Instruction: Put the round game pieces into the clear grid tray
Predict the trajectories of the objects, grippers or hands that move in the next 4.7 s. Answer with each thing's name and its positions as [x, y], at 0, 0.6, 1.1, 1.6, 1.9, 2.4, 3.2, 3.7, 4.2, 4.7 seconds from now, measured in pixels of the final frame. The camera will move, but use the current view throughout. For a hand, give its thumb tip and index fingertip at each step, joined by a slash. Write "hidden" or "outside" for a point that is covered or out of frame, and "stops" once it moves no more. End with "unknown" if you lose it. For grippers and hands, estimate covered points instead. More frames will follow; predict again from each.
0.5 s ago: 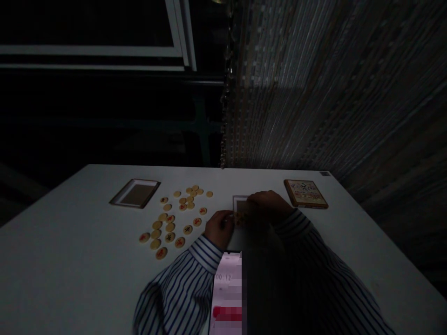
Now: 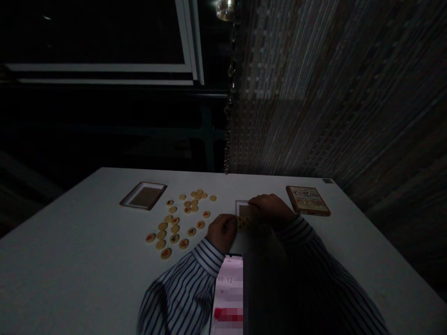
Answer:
left hand: [233, 221]/[237, 219] [228, 235]/[234, 234] [190, 231]/[194, 228] [151, 207]/[154, 204] [153, 211]/[155, 208] [154, 213]/[157, 209] [155, 213]/[157, 210] [161, 215]/[164, 209] [171, 220]/[173, 211] [170, 217]/[172, 211]
right hand: [252, 206]/[250, 206] [245, 205]/[242, 202] [231, 207]/[228, 203] [208, 208]/[208, 205] [193, 213]/[195, 210] [171, 226]/[181, 221] [180, 223]/[184, 221] [178, 216]/[180, 217] [176, 210]/[175, 214] [171, 213]/[174, 211]

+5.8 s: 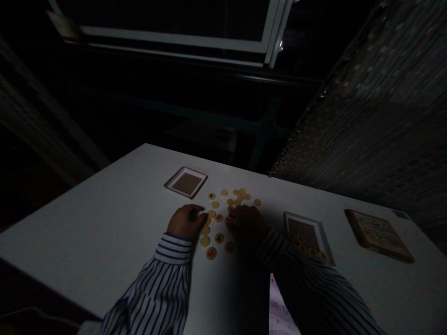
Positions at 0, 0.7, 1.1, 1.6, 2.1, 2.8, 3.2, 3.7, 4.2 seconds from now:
round wooden game piece, black character: hidden [212, 215] [212, 208] [214, 213] [218, 214] [229, 211] [227, 210] hidden hidden
round wooden game piece, black character: hidden hidden hidden hidden hidden [212, 213] [212, 215] [206, 209] [205, 208]
left hand: [205, 213]/[202, 209] [209, 220]/[206, 214] [212, 210]/[208, 207] [213, 212]/[213, 209] [215, 211]/[214, 209] [211, 217]/[215, 208] [212, 217]/[215, 212] [208, 210]/[209, 207] [208, 207]/[207, 205]
right hand: [229, 219]/[232, 218] [228, 220]/[229, 214] [226, 219]/[225, 211] [220, 220]/[218, 211] [221, 219]/[219, 212] [229, 214]/[229, 210] [228, 215]/[227, 209] [224, 211]/[224, 209] [224, 212]/[221, 210]

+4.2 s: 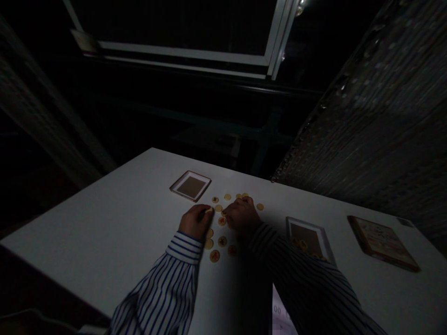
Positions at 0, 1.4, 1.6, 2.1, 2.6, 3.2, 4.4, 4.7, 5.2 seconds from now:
round wooden game piece, red character: [210, 234] [210, 234] [210, 234] [210, 234] [210, 234] [210, 231] [215, 218] [217, 219] [216, 227]
left hand: [212, 211]/[211, 208] [215, 211]/[214, 207] [217, 215]/[214, 206] [209, 218]/[207, 213] [209, 220]/[204, 212] [215, 233]/[210, 227] [214, 217]/[212, 212] [212, 214]/[210, 212] [201, 208]/[200, 207]
right hand: [227, 216]/[225, 214] [218, 217]/[216, 210] [220, 216]/[217, 208] [228, 206]/[226, 200] [228, 209]/[225, 202] [227, 210]/[225, 203] [217, 223]/[214, 214] [217, 223]/[215, 217] [218, 233]/[217, 225]

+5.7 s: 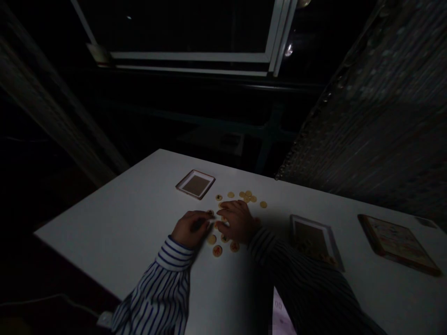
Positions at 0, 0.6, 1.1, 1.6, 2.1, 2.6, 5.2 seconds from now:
round wooden game piece, black character: [212, 239] [212, 239] [206, 221] [206, 223] [212, 223] [226, 226] [291, 235]
left hand: [209, 223]/[211, 217] [213, 242]/[219, 236] [206, 224]/[206, 218] [205, 223]/[205, 218] [210, 225]/[209, 216] [229, 233]/[224, 217] [300, 241]/[292, 230]
right hand: [219, 224]/[218, 215] [227, 211]/[223, 205] [226, 212]/[222, 206] [221, 219]/[217, 212] [231, 211]/[225, 203] [264, 211]/[257, 201] unknown

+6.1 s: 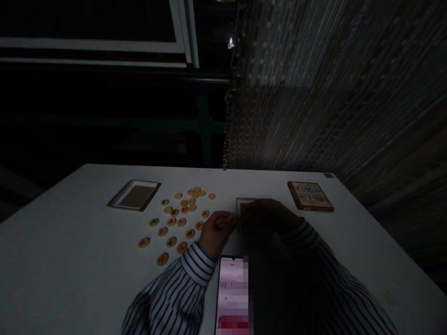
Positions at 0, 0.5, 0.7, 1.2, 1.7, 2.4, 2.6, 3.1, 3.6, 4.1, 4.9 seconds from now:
round wooden game piece, black character: [230, 219] [232, 218] [232, 216] [231, 213] [229, 212] [229, 212] [229, 213] [235, 214] [254, 209] [253, 217] [252, 217]
left hand: [237, 223]/[231, 217] [237, 223]/[233, 216] [237, 223]/[232, 216] [233, 219]/[228, 211] [229, 216]/[228, 208] [226, 215]/[226, 210] [225, 215]/[226, 210] [232, 218]/[232, 212] [237, 226]/[239, 218] [238, 230]/[241, 222] [238, 231]/[240, 222]
right hand: [250, 218]/[248, 215] [239, 220]/[234, 217] [238, 218]/[233, 217] [236, 213]/[232, 211] [235, 213]/[232, 212] [235, 215]/[229, 210] [233, 217]/[228, 209] [238, 221]/[237, 220] [258, 216]/[254, 210] [261, 221]/[263, 219] [258, 222]/[261, 219]

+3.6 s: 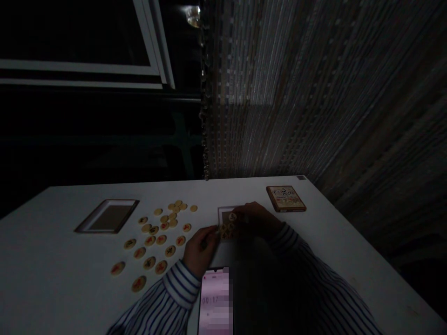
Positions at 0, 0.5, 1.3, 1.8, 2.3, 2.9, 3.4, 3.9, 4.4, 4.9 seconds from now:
left hand: [217, 235]/[219, 228] [219, 240]/[222, 231] [219, 240]/[221, 232] [218, 240]/[220, 232] [219, 241]/[220, 232] [218, 240]/[220, 232] [218, 240]/[221, 237] [215, 240]/[218, 238] [167, 237]/[168, 234] [172, 250]/[169, 242]
right hand: [236, 223]/[233, 217] [241, 228]/[243, 226] [239, 229]/[242, 226] [241, 229]/[243, 228] [239, 229]/[242, 228] [243, 226]/[242, 223] [247, 214]/[243, 213] [244, 213]/[240, 211] [226, 214]/[223, 211] [194, 239]/[194, 238]

